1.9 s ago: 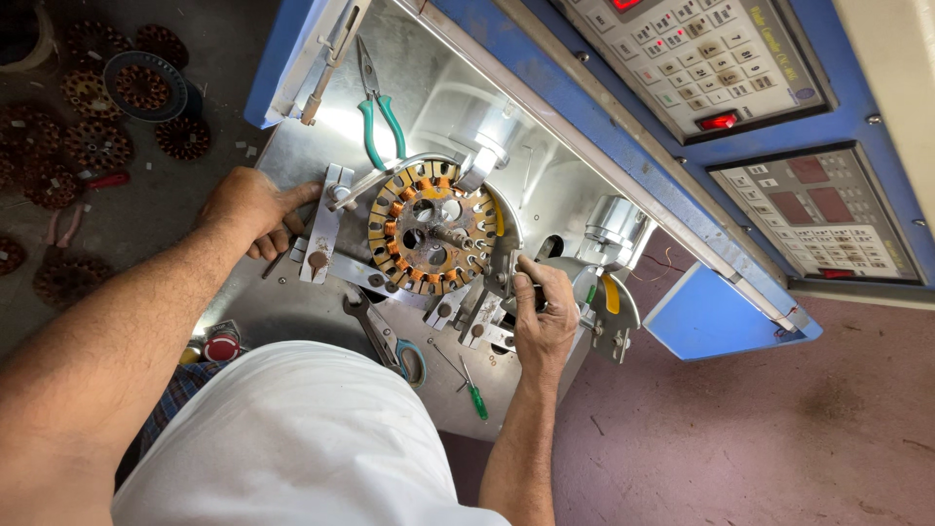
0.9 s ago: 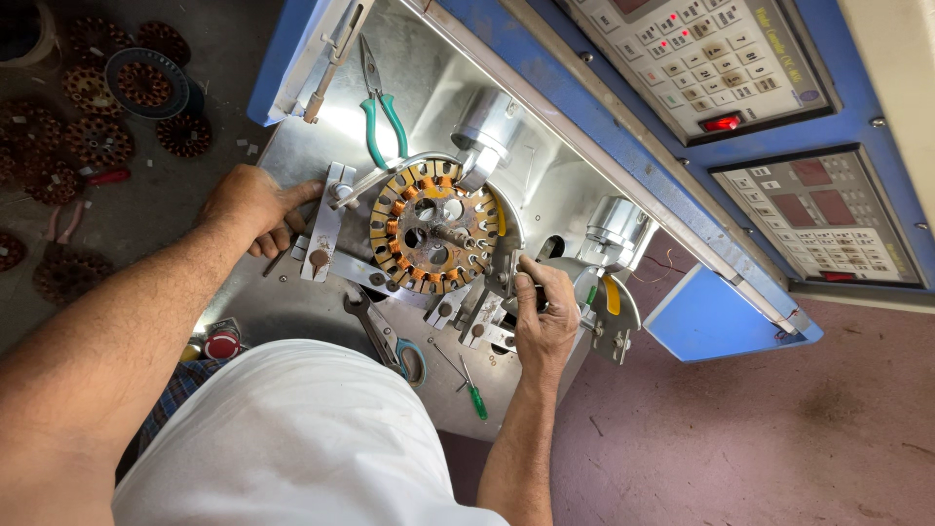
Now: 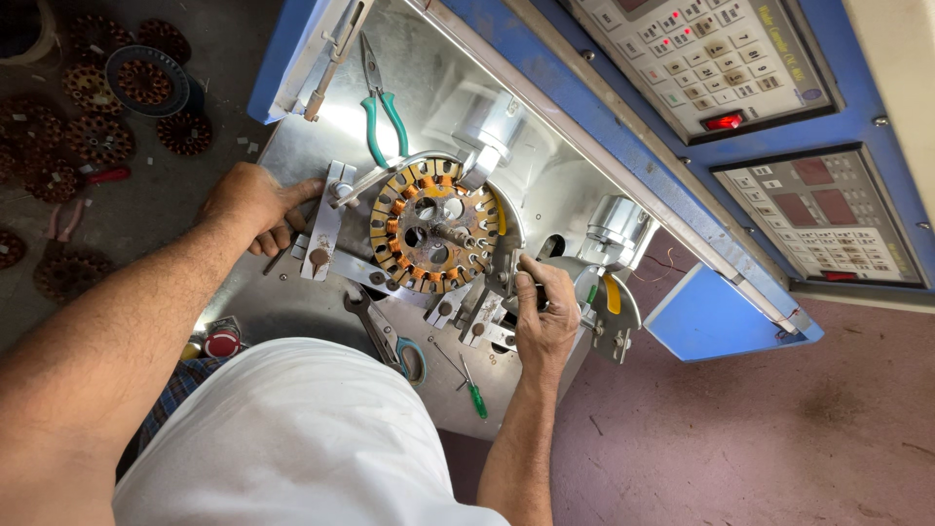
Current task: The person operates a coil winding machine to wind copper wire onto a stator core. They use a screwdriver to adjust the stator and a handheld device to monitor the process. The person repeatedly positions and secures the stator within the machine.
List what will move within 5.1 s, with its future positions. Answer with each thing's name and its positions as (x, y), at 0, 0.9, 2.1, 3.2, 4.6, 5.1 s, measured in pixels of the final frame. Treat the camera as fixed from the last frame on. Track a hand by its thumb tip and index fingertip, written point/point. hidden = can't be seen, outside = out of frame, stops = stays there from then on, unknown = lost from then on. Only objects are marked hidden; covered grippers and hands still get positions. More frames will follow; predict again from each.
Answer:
left hand: (321, 190)/(294, 229) (323, 189)/(294, 228) (324, 184)/(295, 225) (302, 189)/(292, 224) (285, 216)/(277, 243) (293, 257)/(275, 260)

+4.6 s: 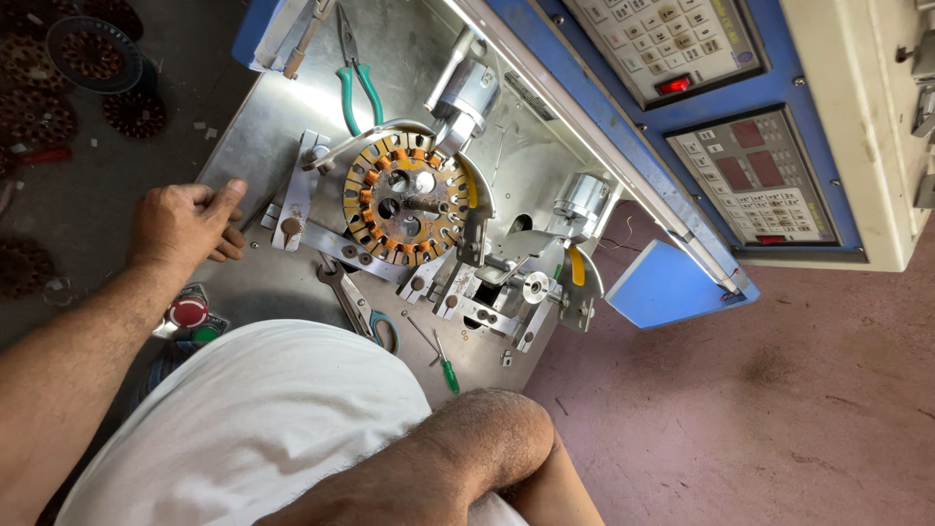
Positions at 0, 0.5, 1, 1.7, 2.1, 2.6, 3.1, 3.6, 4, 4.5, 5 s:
black smartphone: hidden hidden hidden hidden hidden hidden hidden hidden (420, 509) (521, 433) (498, 414)
left hand: (242, 191)/(234, 221) (252, 233)/(232, 239) (262, 260)/(239, 234) (264, 272)/(233, 242) (256, 258)/(229, 238) (247, 261)/(211, 225) (236, 254)/(205, 221) (214, 269)/(180, 240) (227, 312)/(226, 287) (284, 338)/(290, 312) (290, 310)/(288, 288)

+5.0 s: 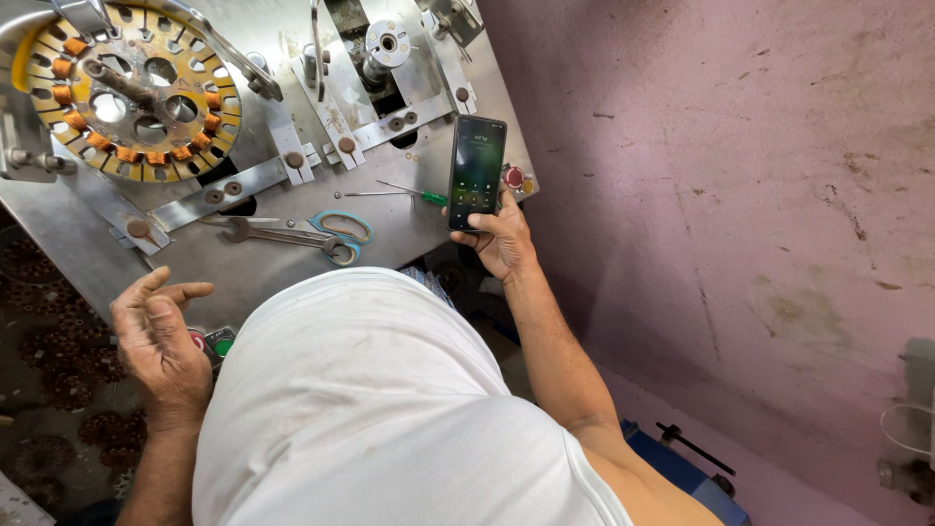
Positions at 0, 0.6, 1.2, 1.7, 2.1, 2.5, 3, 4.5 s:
black smartphone: (476, 174) (486, 192) (477, 166) (454, 188) stops
round stator core with copper coils: (134, 91) (134, 91) (134, 91) (135, 116) (125, 120) (126, 121) (99, 121) (108, 128)
left hand: (161, 299)/(167, 278) (152, 291)/(158, 267) (128, 243)/(132, 223) (227, 196)/(80, 176) (230, 185)/(38, 155) (228, 182)/(24, 148) outside/(80, 113) (85, 210)/(70, 177)
right hand: (467, 217)/(478, 175) (491, 214)/(490, 191) (466, 189)/(499, 174) (368, 123)/(383, 118) outside outside outside (60, 65)/(46, 50)

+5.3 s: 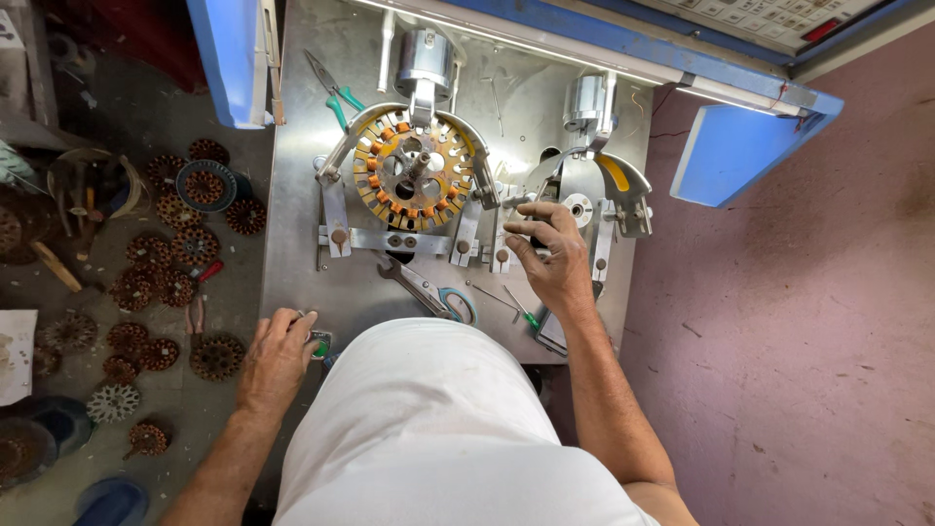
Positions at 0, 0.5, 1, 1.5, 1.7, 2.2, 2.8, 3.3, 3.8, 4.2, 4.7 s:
left hand: (319, 348)/(312, 313) (326, 352)/(307, 304) (323, 331)/(303, 307) (324, 299)/(313, 283) (312, 269)/(304, 257) (296, 209)/(288, 201) (298, 205)/(290, 200) stops
right hand: (507, 239)/(507, 227) (500, 229)/(500, 213) (499, 209)/(499, 196) (495, 199)/(499, 186) (503, 189)/(506, 177) (505, 186)/(505, 176) (507, 191)/(506, 181) (507, 192)/(506, 181) (506, 191)/(504, 180) (505, 188)/(505, 174) (509, 183)/(510, 175)

